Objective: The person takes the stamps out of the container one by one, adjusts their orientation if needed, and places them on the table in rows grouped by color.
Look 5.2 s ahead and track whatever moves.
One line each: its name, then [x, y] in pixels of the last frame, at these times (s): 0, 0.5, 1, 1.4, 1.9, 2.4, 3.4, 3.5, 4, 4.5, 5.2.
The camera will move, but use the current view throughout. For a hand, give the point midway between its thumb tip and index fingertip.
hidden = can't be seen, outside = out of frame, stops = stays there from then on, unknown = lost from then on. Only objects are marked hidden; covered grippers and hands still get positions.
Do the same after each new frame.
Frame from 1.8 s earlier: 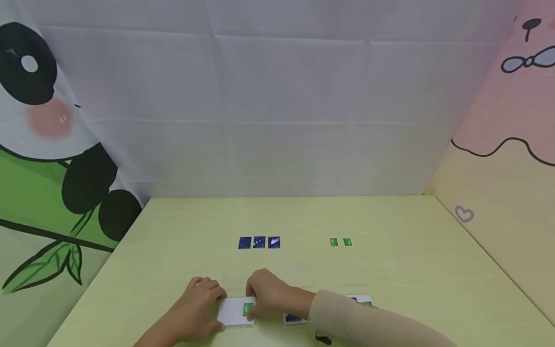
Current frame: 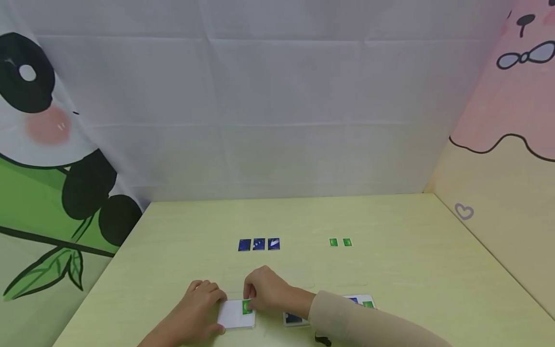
small green stamp: [247, 307] [248, 305] [255, 304] [259, 299] [265, 293] [273, 290] [282, 287] [282, 287] [284, 286] [288, 283] [294, 280]
right hand: [240, 304] [241, 299] [248, 296] [252, 292] [259, 287] [266, 282] [274, 280] [275, 280] [277, 278] [280, 276] [287, 273]

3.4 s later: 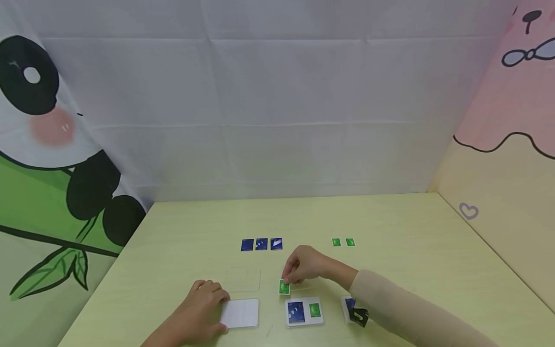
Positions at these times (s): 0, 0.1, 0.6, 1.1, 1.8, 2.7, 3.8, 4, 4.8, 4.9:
small green stamp: [284, 287] [285, 287] [287, 286] [291, 283] [297, 280] [301, 276] [306, 269] [307, 268] [313, 265] [314, 265]
right hand: [277, 280] [278, 280] [280, 278] [283, 276] [289, 273] [293, 269] [299, 262] [300, 261] [305, 258] [306, 257]

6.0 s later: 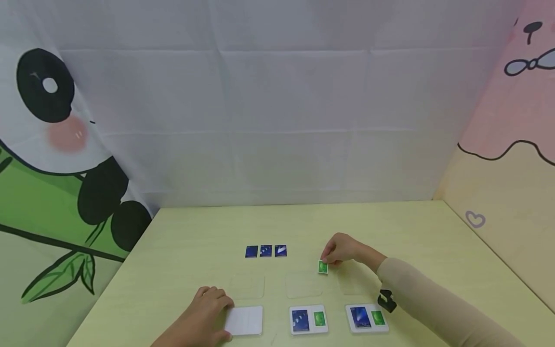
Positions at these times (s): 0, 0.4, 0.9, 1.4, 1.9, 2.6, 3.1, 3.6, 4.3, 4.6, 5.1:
small green stamp: [323, 267] [323, 266] [324, 265] [326, 263] [326, 261] [329, 258] [330, 255] [329, 253] stops
right hand: [315, 261] [316, 259] [316, 258] [318, 256] [318, 254] [320, 252] [321, 250] [320, 248] [322, 246] stops

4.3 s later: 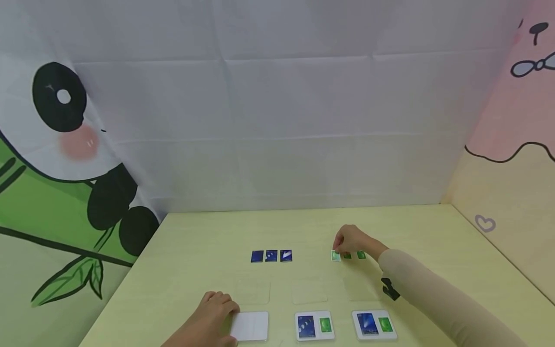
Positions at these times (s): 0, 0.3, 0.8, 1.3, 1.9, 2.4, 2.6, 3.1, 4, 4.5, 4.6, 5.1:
left hand: [232, 327] [232, 327] [232, 328] [232, 327] [232, 328] [232, 327] [231, 326] [234, 324] [242, 320] [247, 319] [248, 319] [255, 319]
right hand: [328, 251] [327, 250] [328, 248] [330, 251] [330, 257] [329, 265] [329, 269] [330, 275] [328, 288] [326, 299] [326, 301] [325, 314]

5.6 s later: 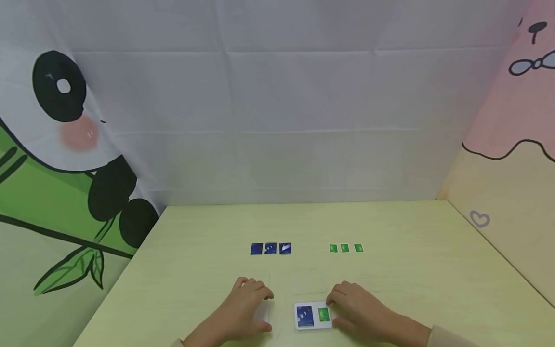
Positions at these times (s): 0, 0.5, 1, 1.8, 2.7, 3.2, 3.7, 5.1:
left hand: [266, 314] [279, 316] [289, 314] [295, 315] [297, 315] [298, 314] [298, 313] [296, 306]

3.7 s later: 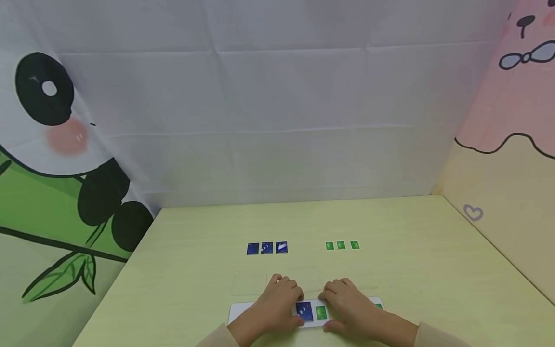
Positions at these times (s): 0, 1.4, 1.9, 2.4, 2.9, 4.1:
dark blue patterned stamp: [304, 311] [304, 309] [303, 309] [302, 308] [303, 308] [291, 299]
left hand: [295, 313] [293, 306] [292, 303] [290, 302] [290, 299] [279, 290]

